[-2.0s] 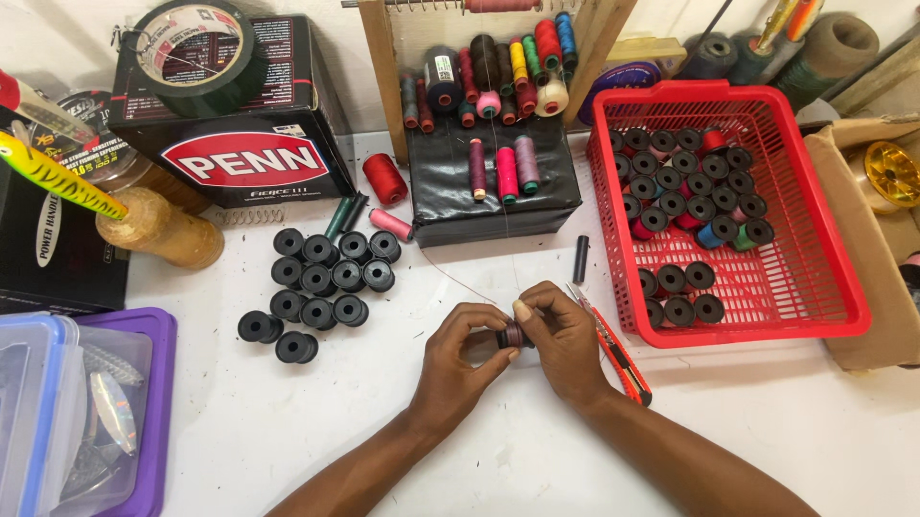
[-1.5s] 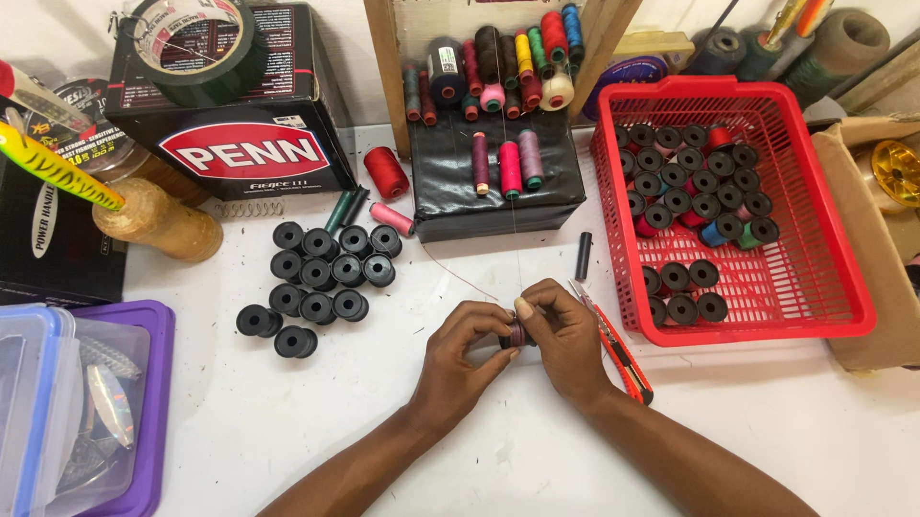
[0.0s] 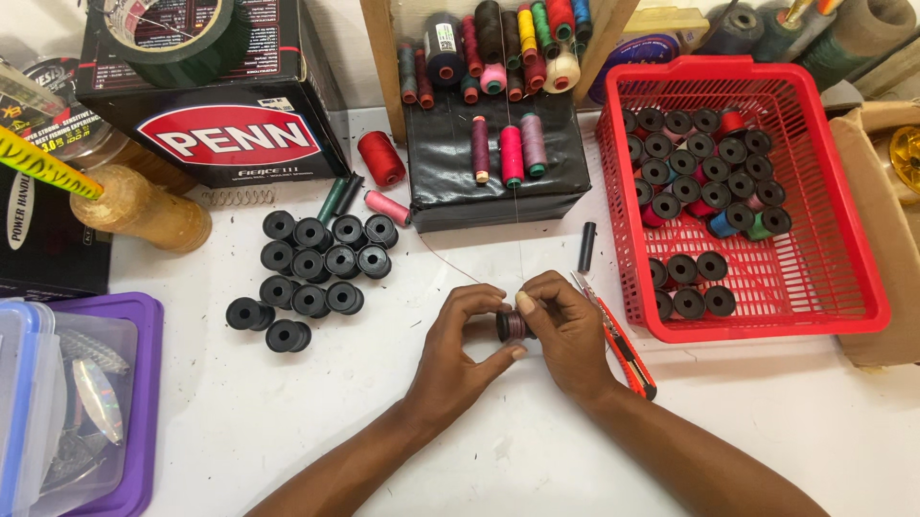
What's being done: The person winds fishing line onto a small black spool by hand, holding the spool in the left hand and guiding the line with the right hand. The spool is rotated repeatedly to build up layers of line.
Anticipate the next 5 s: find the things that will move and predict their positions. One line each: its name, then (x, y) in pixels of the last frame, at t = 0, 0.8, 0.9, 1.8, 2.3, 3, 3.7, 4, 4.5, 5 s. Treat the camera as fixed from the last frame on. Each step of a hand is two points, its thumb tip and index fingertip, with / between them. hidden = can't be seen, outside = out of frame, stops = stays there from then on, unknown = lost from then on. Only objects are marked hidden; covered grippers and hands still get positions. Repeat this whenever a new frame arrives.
left hand: (522, 347)/(498, 305) (513, 340)/(497, 309) (512, 342)/(499, 311) (512, 340)/(498, 309) (515, 339)/(496, 303) (516, 341)/(499, 308) (518, 340)/(498, 306) (516, 340)/(500, 311) (517, 337)/(501, 316) (513, 342)/(503, 347)

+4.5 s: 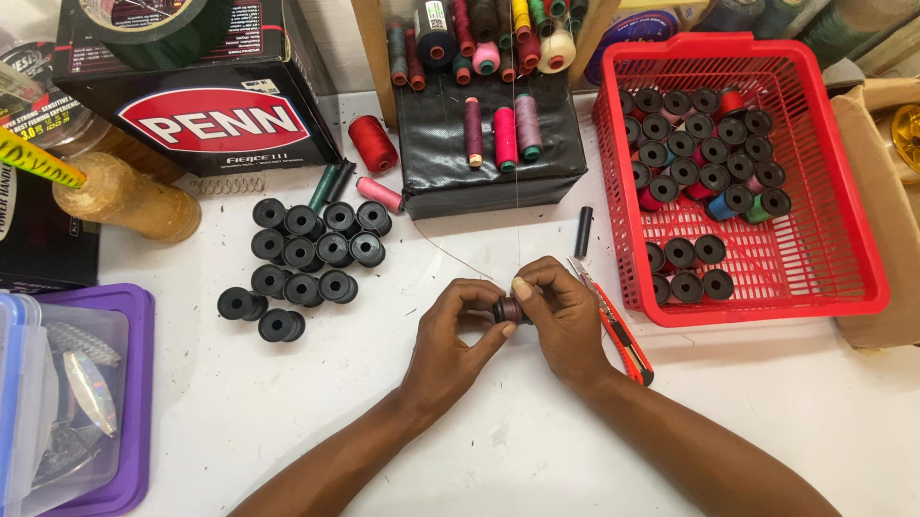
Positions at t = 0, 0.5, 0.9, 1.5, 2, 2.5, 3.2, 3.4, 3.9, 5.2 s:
left hand: (512, 324)/(495, 302) (508, 329)/(497, 333) (508, 331)/(497, 336) (510, 326)/(491, 300) (510, 331)/(500, 310) (509, 329)/(492, 300) (507, 329)/(499, 312) (513, 332)/(499, 307) (512, 326)/(493, 296) (511, 328)/(498, 310)

